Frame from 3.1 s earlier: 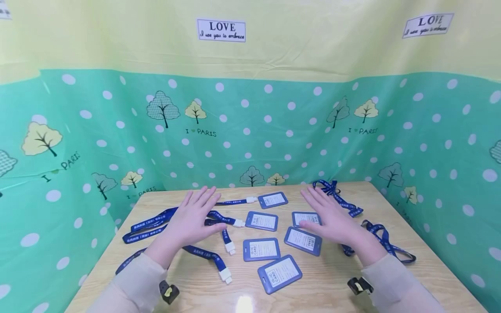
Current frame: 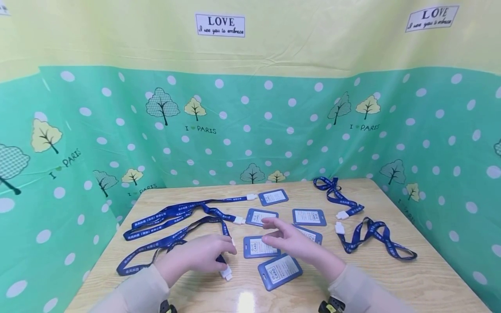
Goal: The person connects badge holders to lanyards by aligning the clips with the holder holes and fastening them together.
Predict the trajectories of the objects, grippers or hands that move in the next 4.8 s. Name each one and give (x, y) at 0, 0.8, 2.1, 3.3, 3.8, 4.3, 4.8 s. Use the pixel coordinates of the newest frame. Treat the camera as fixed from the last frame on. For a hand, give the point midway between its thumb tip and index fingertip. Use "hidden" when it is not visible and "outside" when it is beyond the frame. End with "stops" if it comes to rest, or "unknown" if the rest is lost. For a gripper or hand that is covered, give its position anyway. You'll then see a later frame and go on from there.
left hand: (229, 265) (227, 276) (225, 274) (222, 277) stops
right hand: (260, 230) (250, 246) (252, 248) (250, 247) (262, 241) (273, 250) (279, 263)

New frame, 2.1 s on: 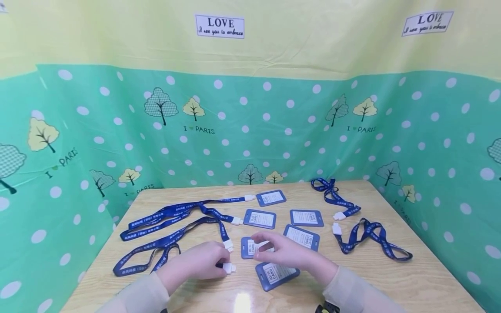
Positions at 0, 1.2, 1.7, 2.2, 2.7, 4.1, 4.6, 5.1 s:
right hand: (250, 248) (248, 247) (260, 241) (271, 250) (277, 263) (282, 276) (282, 278) (280, 280)

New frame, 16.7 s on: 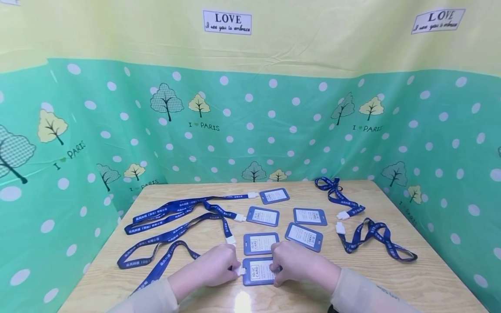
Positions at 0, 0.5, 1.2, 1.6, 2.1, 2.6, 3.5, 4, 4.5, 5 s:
blue lanyard with white clip: (179, 243) (179, 243) (179, 245) (179, 245) (178, 245) (179, 245) (197, 268) stops
left hand: (235, 278) (237, 277) (232, 282) (235, 282) (237, 280) (237, 280) (235, 248) (235, 228) (236, 219) (238, 219)
right hand: (267, 282) (267, 282) (267, 281) (268, 282) (268, 281) (267, 281) (269, 253) (271, 218) (273, 204) (271, 202)

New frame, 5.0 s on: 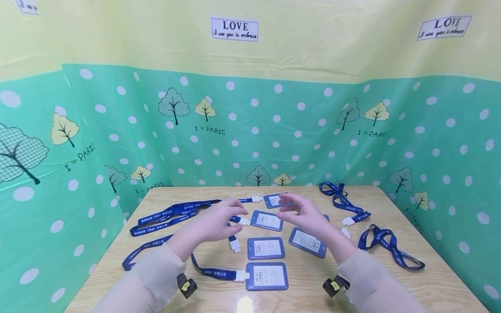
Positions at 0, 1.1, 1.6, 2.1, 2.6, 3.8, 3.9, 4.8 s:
blue lanyard with white clip: (165, 240) (165, 240) (176, 237) (176, 236) (177, 236) (170, 234) stops
left hand: (243, 223) (239, 241) (236, 244) (234, 251) (235, 251) (231, 249) (230, 250) (229, 253)
right hand: (276, 206) (262, 220) (260, 227) (260, 230) (260, 231) (253, 234) (252, 234) (256, 231)

